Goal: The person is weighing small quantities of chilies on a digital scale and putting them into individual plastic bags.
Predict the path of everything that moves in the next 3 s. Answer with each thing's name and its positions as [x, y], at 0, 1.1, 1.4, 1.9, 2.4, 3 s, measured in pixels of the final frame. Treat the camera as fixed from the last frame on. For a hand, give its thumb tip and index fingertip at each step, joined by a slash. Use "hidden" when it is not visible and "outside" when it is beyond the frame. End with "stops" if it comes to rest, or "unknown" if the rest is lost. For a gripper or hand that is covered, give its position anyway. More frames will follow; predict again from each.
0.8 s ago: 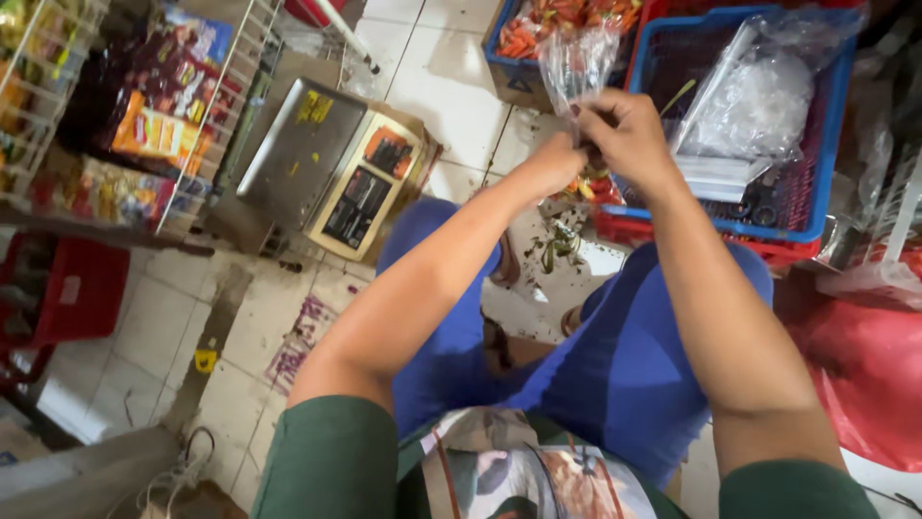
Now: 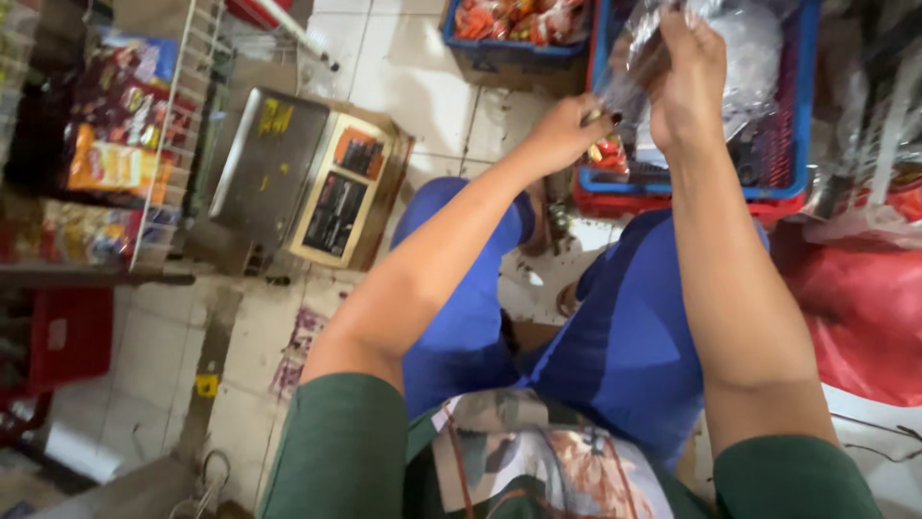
small clear plastic bag of chilies: [617, 104] [384, 51] [385, 47] [292, 63] [474, 77] [562, 132]
blue basket of bagged chilies: [520, 20] [533, 3] [526, 9] [498, 31] [756, 106] [706, 105]
left hand: [612, 124]/[611, 117] [391, 62]/[405, 62] [391, 56]/[404, 56] [318, 64]/[329, 55] [480, 95]/[491, 94] [574, 160]/[582, 166]
right hand: [668, 19]/[651, 26] [543, 49]/[524, 58] [538, 57]/[521, 59] [564, 96]/[554, 90] [790, 191]/[769, 181] [713, 217]/[720, 195]

